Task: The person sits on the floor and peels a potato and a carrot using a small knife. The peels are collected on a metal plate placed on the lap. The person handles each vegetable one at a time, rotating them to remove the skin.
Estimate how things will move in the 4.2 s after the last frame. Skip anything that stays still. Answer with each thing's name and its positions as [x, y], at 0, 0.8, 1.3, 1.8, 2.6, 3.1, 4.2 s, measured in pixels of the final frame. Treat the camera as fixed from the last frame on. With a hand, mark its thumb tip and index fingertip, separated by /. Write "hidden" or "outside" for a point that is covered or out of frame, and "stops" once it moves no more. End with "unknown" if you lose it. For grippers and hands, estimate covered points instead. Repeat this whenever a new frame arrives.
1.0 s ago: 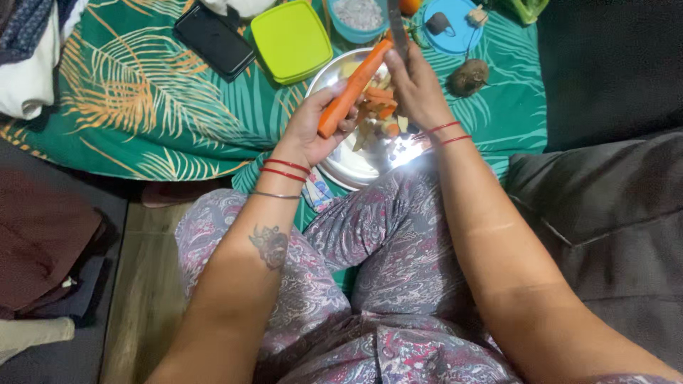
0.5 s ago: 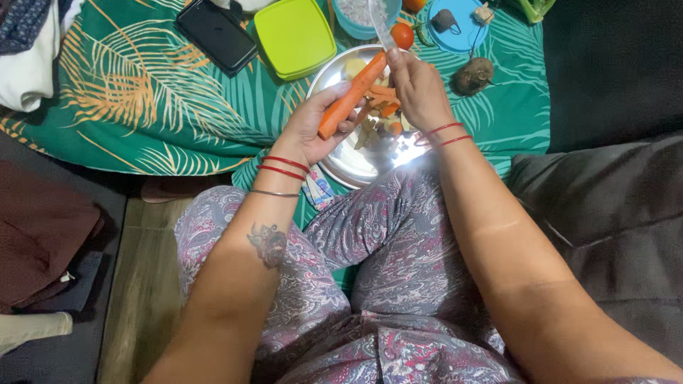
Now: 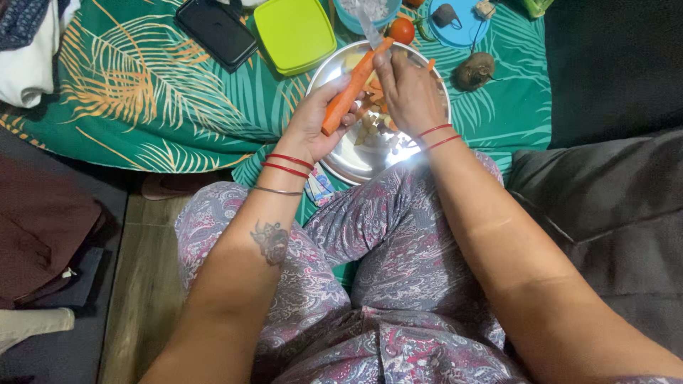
orange carrot: [351, 90] [345, 87] [344, 84] [339, 83] [327, 68] [347, 79] [351, 99]
small knife: [375, 38] [344, 71] [333, 85] [326, 95] [321, 100] [389, 51] [381, 48]
left hand: [341, 79]/[354, 77] [332, 79]/[340, 84] [329, 82]/[340, 80] [324, 76]/[343, 65] [316, 71]/[328, 55] [333, 73]/[349, 73] [346, 85]/[359, 87]
right hand: [377, 62]/[392, 77] [349, 86]/[367, 101] [343, 97]/[354, 110] [332, 114]/[349, 116] [334, 112]/[347, 117] [392, 63]/[390, 84] [385, 64]/[395, 78]

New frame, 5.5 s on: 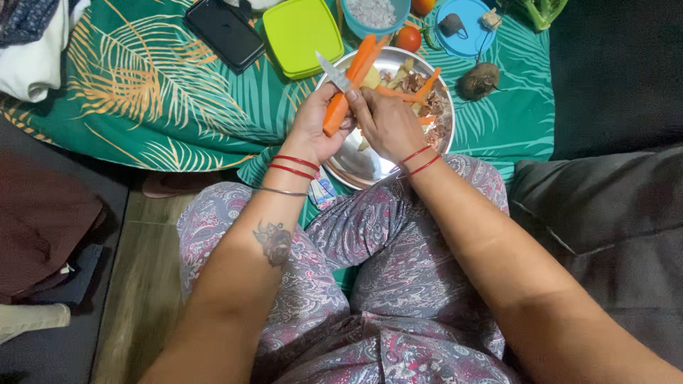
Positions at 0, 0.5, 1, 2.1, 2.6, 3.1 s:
orange carrot: [348, 85] [343, 86] [340, 82] [340, 77] [367, 99] [361, 98]
small knife: [344, 83] [339, 92] [334, 99] [387, 74] [418, 49] [399, 39]
left hand: [341, 78]/[355, 74] [333, 85]/[351, 83] [328, 81]/[345, 78] [332, 71]/[347, 60] [360, 85]/[384, 85] [359, 77]/[383, 84]
right hand: [354, 96]/[361, 105] [329, 135]/[356, 114] [329, 134]/[357, 129] [406, 79]/[403, 111] [404, 59]/[409, 69] [402, 51]/[408, 79]

